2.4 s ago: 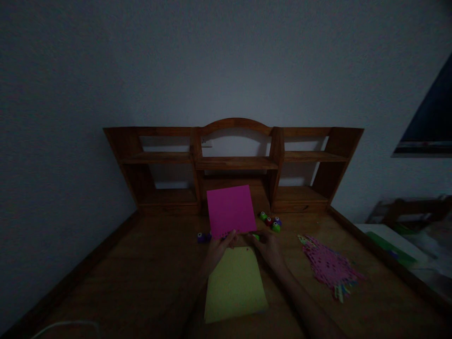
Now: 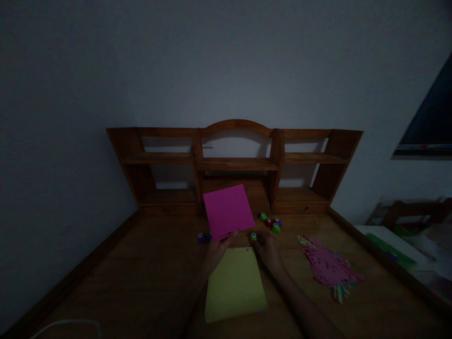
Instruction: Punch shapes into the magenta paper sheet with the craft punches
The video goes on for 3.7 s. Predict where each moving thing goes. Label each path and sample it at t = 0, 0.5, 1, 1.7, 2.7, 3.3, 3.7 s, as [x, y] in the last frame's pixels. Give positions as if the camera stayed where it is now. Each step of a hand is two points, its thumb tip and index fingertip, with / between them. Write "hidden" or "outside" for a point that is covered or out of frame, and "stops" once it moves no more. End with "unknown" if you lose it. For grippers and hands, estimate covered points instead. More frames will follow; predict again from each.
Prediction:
magenta paper sheet: [229, 210] [228, 210] [228, 210] [231, 211] [236, 217] stops
left hand: [236, 234]/[235, 232] [235, 233]/[233, 229] [234, 232]/[233, 229] [235, 230]/[233, 231] [240, 238]/[236, 238] [240, 239]/[238, 240] [241, 240]/[240, 242]
right hand: [254, 240]/[253, 234] [255, 239]/[254, 235] [254, 232]/[255, 228] [245, 243]/[244, 236] [249, 237]/[245, 239] [249, 235]/[243, 241] [249, 235]/[247, 246]

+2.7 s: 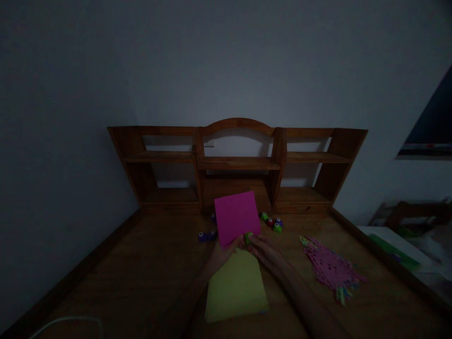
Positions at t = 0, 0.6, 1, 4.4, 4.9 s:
magenta paper sheet: [237, 217] [237, 217] [237, 219] [207, 204] [204, 204]
green craft punch: [248, 239] [248, 240] [249, 241] [259, 238] [259, 237]
left hand: [241, 237]/[237, 238] [241, 238]/[239, 240] [242, 240]/[241, 242] [219, 219]/[219, 224] unknown
right hand: [250, 237]/[246, 239] [250, 235]/[244, 241] [251, 235]/[248, 245] [256, 235]/[257, 236] [257, 235]/[258, 237]

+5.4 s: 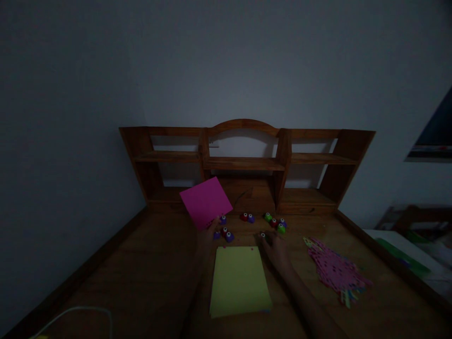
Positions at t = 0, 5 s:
magenta paper sheet: [206, 202] [229, 214]
purple craft punch: [230, 236] [245, 230]
left hand: [218, 217]/[216, 219] [236, 230]/[227, 226]
right hand: [262, 235]/[262, 235] [246, 231]/[243, 227]

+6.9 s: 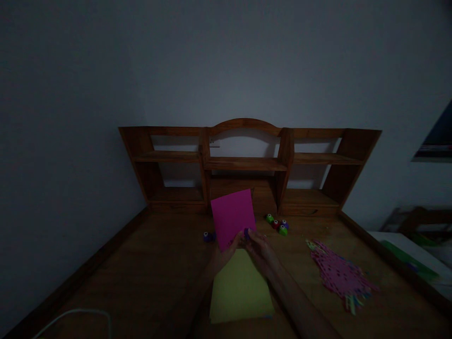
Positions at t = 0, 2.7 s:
right hand: [250, 232]/[248, 230] [257, 224]/[244, 235]

